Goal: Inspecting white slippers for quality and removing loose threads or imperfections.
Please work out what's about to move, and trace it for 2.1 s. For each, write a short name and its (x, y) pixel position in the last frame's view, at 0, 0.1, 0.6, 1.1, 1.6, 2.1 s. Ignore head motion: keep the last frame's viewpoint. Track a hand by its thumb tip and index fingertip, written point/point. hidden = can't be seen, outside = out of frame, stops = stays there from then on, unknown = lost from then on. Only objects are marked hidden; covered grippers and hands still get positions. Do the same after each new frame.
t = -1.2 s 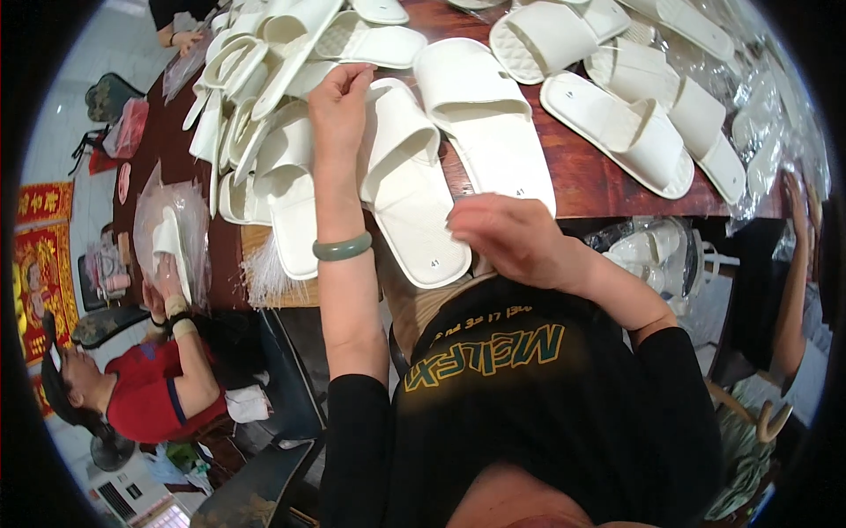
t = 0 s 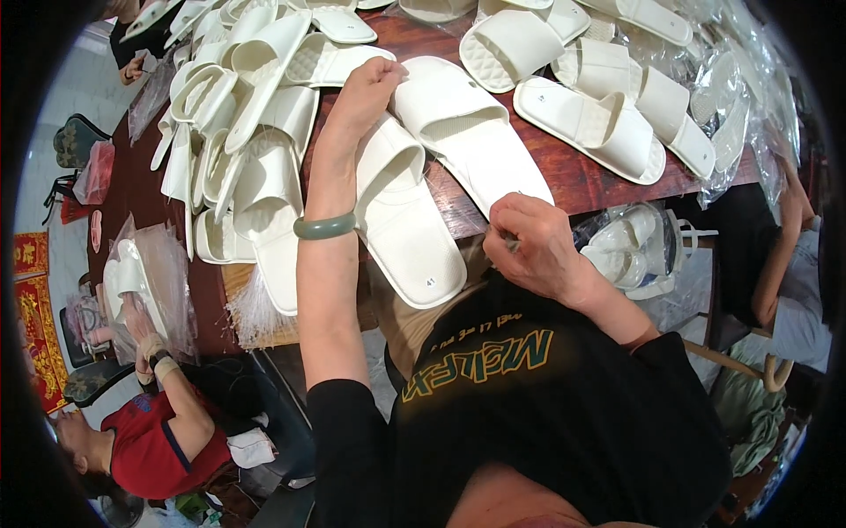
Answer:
left hand: (398, 72)/(404, 73) (398, 72)/(404, 73) (394, 71)/(400, 75) (360, 83)/(361, 83) (373, 85)/(372, 87) (360, 73)/(363, 68)
right hand: (500, 229)/(508, 232) (500, 213)/(507, 216) (461, 128)/(476, 134) (456, 133)/(471, 139) (452, 132)/(464, 134) (377, 81)/(376, 71)

